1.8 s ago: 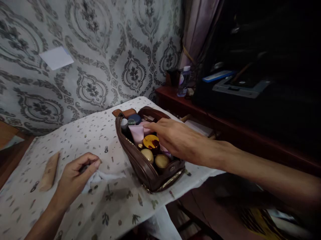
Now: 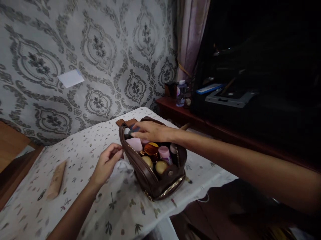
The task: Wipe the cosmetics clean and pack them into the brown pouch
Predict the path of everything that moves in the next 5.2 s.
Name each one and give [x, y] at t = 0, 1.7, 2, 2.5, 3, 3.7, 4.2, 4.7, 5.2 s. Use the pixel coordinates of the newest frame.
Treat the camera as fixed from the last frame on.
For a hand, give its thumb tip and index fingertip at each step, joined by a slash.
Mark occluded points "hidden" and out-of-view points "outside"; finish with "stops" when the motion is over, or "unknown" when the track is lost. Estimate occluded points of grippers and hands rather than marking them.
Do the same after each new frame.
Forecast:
beige cosmetic tube: [57, 179] [78, 193] [81, 202] [86, 190] [85, 186] [66, 196] [79, 190] [78, 196] [84, 193]
white wipe: [119, 165] [60, 209] [66, 196] [83, 176] [71, 177] [93, 179] [62, 199] [62, 208] [80, 196]
left hand: [123, 150]/[122, 153] [54, 200]/[58, 198] [60, 197]/[70, 190] [71, 179]/[80, 177] [65, 170]/[68, 184] [91, 176]/[93, 179] [58, 196]/[62, 196] [60, 203]/[59, 210] [76, 194]/[80, 196]
right hand: [133, 135]/[132, 132] [69, 217]/[77, 189] [76, 212]/[85, 185] [85, 201]/[88, 181] [83, 193]/[89, 185] [81, 195]/[94, 181] [77, 190]/[89, 182] [80, 197]/[84, 186] [80, 201]/[84, 190]

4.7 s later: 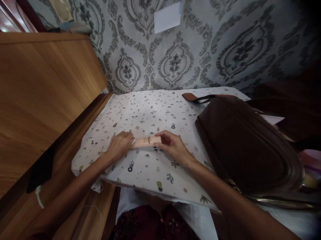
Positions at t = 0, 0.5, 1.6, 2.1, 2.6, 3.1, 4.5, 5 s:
beige cosmetic tube: [146, 141] [152, 142] [152, 141] [144, 141] [274, 134] hidden outside outside
white wipe: [133, 142] [149, 142] [148, 145] [126, 148] [156, 109] hidden hidden [236, 88]
brown leather pouch: [246, 147] [246, 147] [246, 147] [246, 147] [246, 147] [246, 147] [228, 152] [245, 155]
left hand: [133, 138]/[130, 142] [148, 139]/[147, 142] [149, 142]/[148, 142] [131, 148]/[136, 137] [153, 101]/[151, 99] [298, 113]/[276, 115] [222, 89]/[209, 99] [247, 78]/[239, 77]
right hand: [155, 143]/[155, 137] [154, 146]/[155, 140] [153, 146]/[153, 138] [156, 137]/[158, 136] [293, 157]/[286, 148] outside outside outside

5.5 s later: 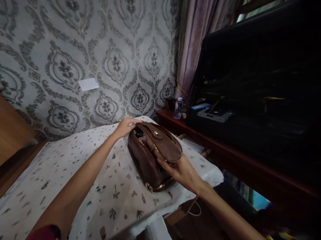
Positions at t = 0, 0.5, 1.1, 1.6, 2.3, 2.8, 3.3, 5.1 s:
white wipe: [128, 131] [107, 158] [103, 158] [103, 158] hidden hidden hidden hidden
left hand: [136, 125]/[142, 123] [117, 144]/[115, 145] [138, 146]/[136, 129] [143, 145]/[138, 128] [129, 124]/[131, 130] unknown
right hand: [160, 157]/[156, 147] [180, 169]/[177, 161] [167, 161]/[171, 144] [155, 159]/[162, 139] [152, 154]/[160, 137] stops

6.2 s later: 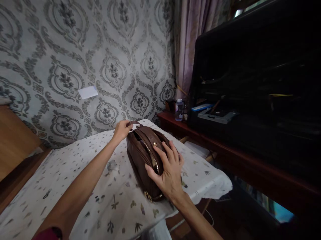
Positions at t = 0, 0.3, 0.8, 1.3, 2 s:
left hand: [132, 126]/[131, 129] [133, 126]/[133, 130] [145, 124]/[144, 125] [146, 121]/[144, 124] [147, 124]/[146, 126]
right hand: [148, 163]/[153, 147] [149, 163]/[155, 149] [155, 161]/[158, 146] [155, 160]/[157, 146] [157, 162]/[161, 148]

